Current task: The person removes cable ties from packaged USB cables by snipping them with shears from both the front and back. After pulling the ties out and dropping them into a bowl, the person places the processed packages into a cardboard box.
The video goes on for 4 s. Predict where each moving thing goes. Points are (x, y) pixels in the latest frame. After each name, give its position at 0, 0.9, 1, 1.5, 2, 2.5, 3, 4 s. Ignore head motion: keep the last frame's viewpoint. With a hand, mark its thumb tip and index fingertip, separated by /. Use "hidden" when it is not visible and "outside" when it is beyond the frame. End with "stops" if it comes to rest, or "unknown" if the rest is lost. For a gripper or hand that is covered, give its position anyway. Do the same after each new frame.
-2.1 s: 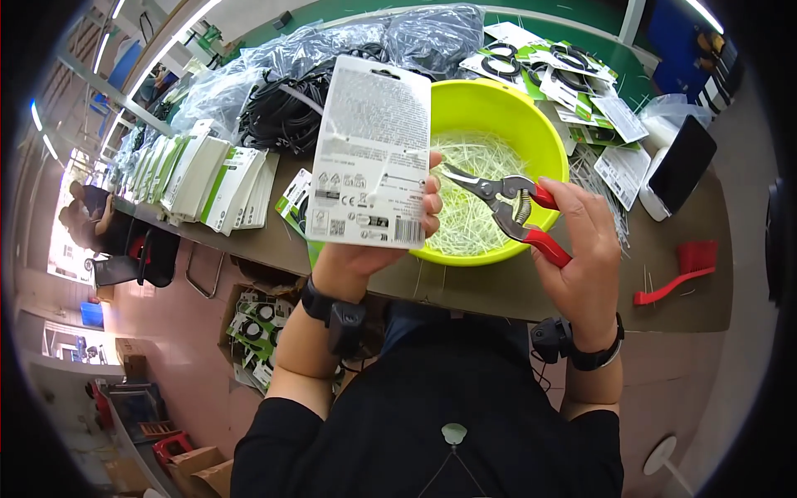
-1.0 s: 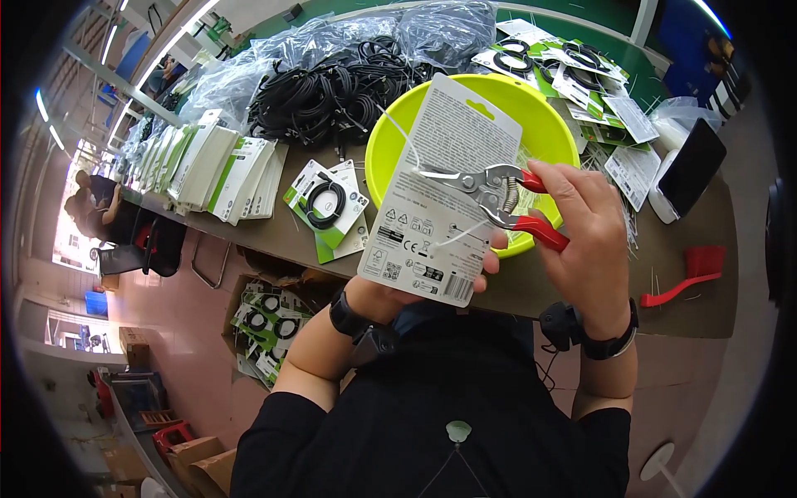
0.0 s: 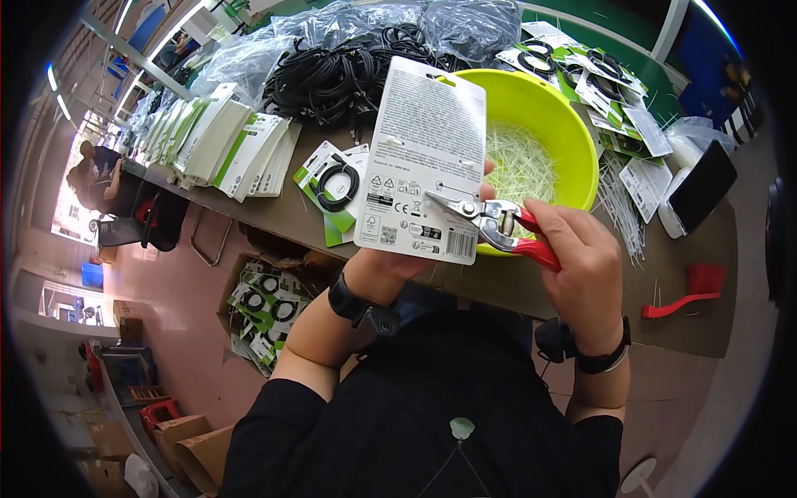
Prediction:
red-handled shears: (496, 222) (507, 224) (528, 208) (453, 150) (630, 133) (599, 132) (612, 131) (573, 158)
green-white USB cable package: (423, 162) (415, 141) (425, 141) (382, 131) (334, 170) stops
left hand: (400, 153)/(470, 149) (405, 153)/(416, 128) (412, 149)/(424, 126) (379, 164)/(384, 137) (272, 97)/(280, 67) (573, 109)/(602, 70) (576, 107)/(614, 100) (479, 77)/(517, 57)
right hand: (536, 245)/(533, 197) (544, 244)/(545, 201) (528, 243)/(530, 200) (479, 187)/(501, 151) (628, 169)/(648, 136) (615, 165)/(624, 134) (629, 148)/(631, 126) (617, 161)/(613, 125)

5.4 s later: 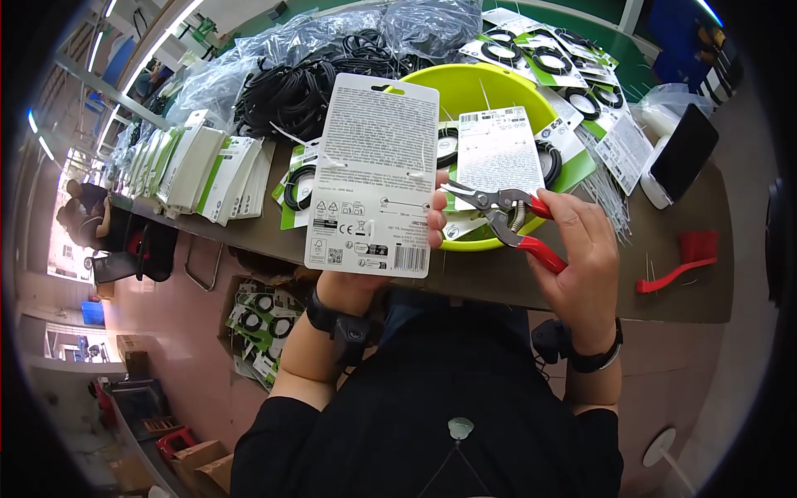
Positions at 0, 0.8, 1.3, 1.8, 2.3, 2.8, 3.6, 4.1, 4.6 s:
red-handled shears: (504, 212) (525, 185) (466, 187) (498, 173) (456, 221) (495, 205) (442, 206) (516, 140) (529, 149)
green-white USB cable package: (374, 174) (405, 181) (414, 186) (378, 182) (370, 180) (359, 157) (396, 149) (304, 177) (334, 192)
left hand: (355, 168)/(439, 173) (373, 174)/(462, 190) (375, 184)/(459, 202) (386, 172)/(459, 183) (376, 174)/(433, 164) (353, 162)/(367, 136) (393, 177)/(394, 148) (283, 184)/(290, 169) (465, 157)/(458, 159)
right hand: (534, 252)/(546, 194) (545, 213)/(554, 160) (520, 210)/(513, 151) (520, 219)/(515, 164) (510, 230)/(495, 185) (535, 228)/(530, 179) (483, 223)/(475, 179) (519, 176)/(528, 139) (524, 186)/(532, 154)

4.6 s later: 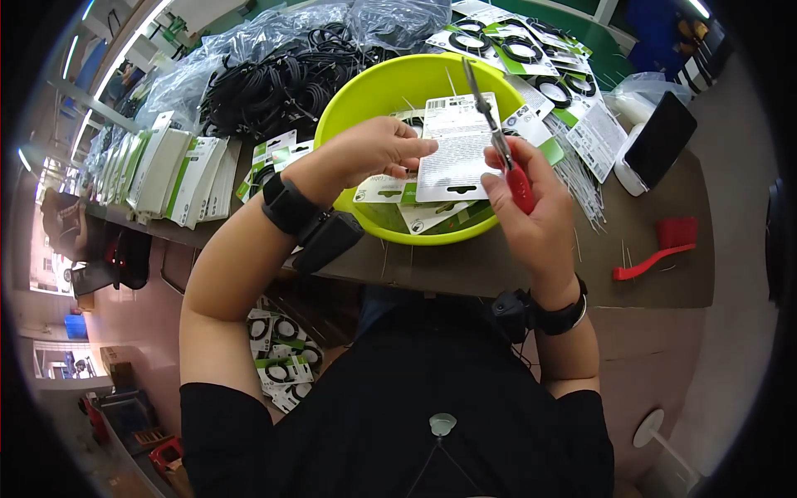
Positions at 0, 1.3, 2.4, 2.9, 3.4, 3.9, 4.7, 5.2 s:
red-handled shears: (497, 137) (483, 190) (506, 147) (444, 191) (551, 136) (505, 115) (425, 210) (382, 198)
green-white USB cable package: (458, 147) (346, 191) (355, 212) (371, 218) (353, 196) (368, 150) (267, 143) (287, 157)
left hand: (431, 148)/(425, 150) (334, 193)/(355, 169) (356, 211)/(378, 186) (378, 222)/(403, 188) (365, 216)/(383, 168) (319, 154)/(349, 110) (296, 170)/(298, 135) (314, 188)/(301, 162)
right hand: (493, 175)/(500, 143) (535, 205)/(530, 158) (529, 189)/(513, 143) (507, 196)/(479, 150) (516, 186)/(518, 144) (451, 185)/(453, 142) (464, 234)/(449, 187) (419, 203)/(413, 176)

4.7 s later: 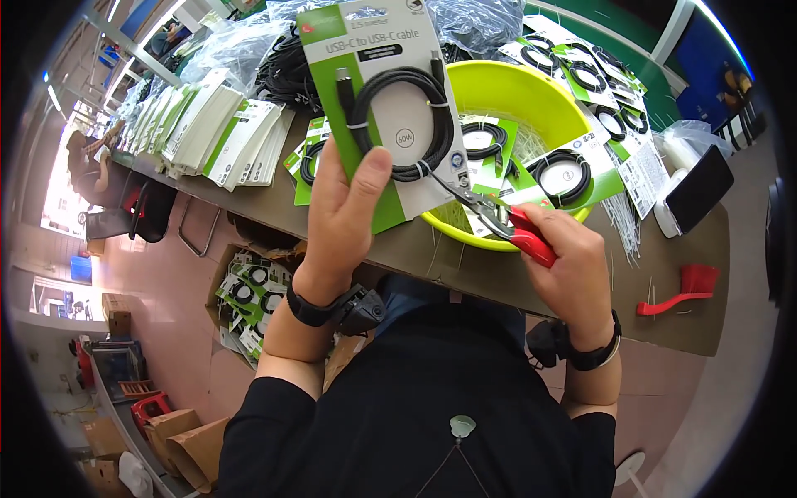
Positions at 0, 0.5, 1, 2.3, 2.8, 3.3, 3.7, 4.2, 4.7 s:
red-handled shears: (493, 215) (460, 197) (574, 157) (536, 214) (521, 225) (571, 186) (530, 189) (510, 202) (495, 205)
green-white USB cable package: (389, 115) (407, 132) hidden hidden hidden (380, 141) stops
green-white USB cable package: (486, 147) (486, 147) (486, 147) (396, 196) (406, 201) (415, 206) (431, 219) (436, 215) (441, 219)
left hand: (383, 150)/(386, 116) (395, 173)/(383, 144) (420, 137)/(402, 110) (386, 160)/(463, 173) (392, 169)/(464, 176) (414, 170)/(483, 189) (424, 186)/(490, 210) (421, 180)/(484, 203) (421, 184)/(488, 211)
right hand: (524, 245)/(521, 198) (494, 208)/(498, 181) (545, 189)/(562, 158) (566, 243)/(578, 195) (558, 248)/(564, 200) (582, 226)/(591, 172) (573, 217)/(575, 166) (557, 220)/(556, 168) (544, 223)/(535, 172)

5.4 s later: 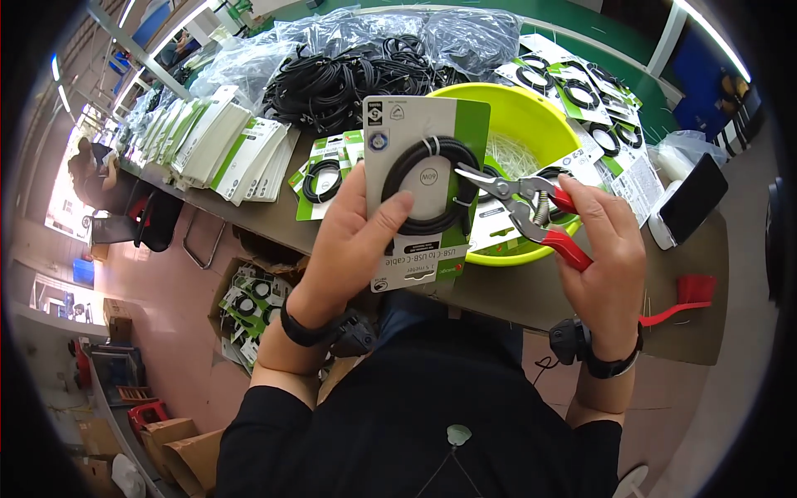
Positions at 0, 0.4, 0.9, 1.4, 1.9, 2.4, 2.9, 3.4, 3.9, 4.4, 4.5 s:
red-handled shears: (527, 203) (525, 205) (562, 153) (637, 118) (583, 156) (575, 201) (533, 211) (559, 190) (508, 207) (515, 228) (510, 228)
green-white USB cable package: (423, 190) (433, 189) (458, 214) (307, 167) (296, 187) stops
green-white USB cable package: (496, 218) (496, 218) (496, 218) (496, 218) (492, 200) (443, 123) (443, 174) (448, 180) (463, 192) (432, 186) (437, 189)
white cable tie: (432, 146) (450, 162) (517, 171) (549, 148) hidden hidden hidden hidden hidden hidden hidden
left hand: (408, 195)/(409, 152) (414, 223)/(410, 172) (439, 249)/(445, 193) (292, 154)/(296, 136) (442, 188)/(476, 169) (404, 141)/(417, 130) (400, 182)/(421, 171) (419, 192)/(441, 180) (446, 212)/(466, 198) (415, 180)/(434, 177) (418, 181)/(439, 177)
right hand: (569, 237)/(569, 180) (572, 240)/(578, 177) (526, 217)/(544, 163) (572, 153)/(583, 125) (550, 198)/(556, 164) (558, 233)/(569, 183) (575, 234)/(577, 185) (574, 229)/(577, 179) (556, 223)/(545, 177) (564, 240)/(554, 194) (560, 241)/(549, 194)

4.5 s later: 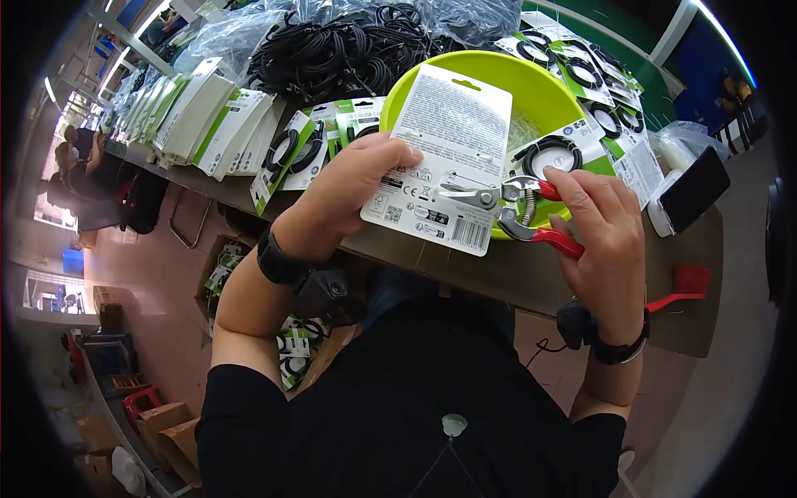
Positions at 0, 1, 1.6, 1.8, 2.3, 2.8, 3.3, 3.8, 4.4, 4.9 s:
red-handled shears: (513, 205) (556, 132) (558, 120) (493, 188) (519, 169) (587, 137) (641, 164) (643, 182) (522, 207) (522, 211)
green-white USB cable package: (438, 159) (446, 124) (429, 122) (386, 109) (398, 112) (298, 96) (325, 129) stops
green-white USB cable package: (554, 162) (554, 162) (554, 162) (554, 162) (554, 162) (554, 162) (554, 162) (540, 94) (421, 170) (430, 180)
left hand: (414, 151)/(436, 148) (445, 160)/(457, 133) (404, 121)/(428, 104) (377, 116)/(393, 93) (391, 123)/(404, 102) (300, 106)/(314, 100) (507, 146)/(501, 116) (490, 86)/(496, 90) (401, 138)/(466, 157) (409, 149)/(475, 167)
right hand: (565, 222)/(557, 172) (526, 193)/(534, 157) (522, 181)/(525, 139) (530, 216)/(532, 164) (517, 208)/(523, 162) (525, 172)/(539, 141) (603, 191)/(603, 162) (609, 212)/(614, 179) (552, 241)/(567, 194) (555, 245)/(560, 199)

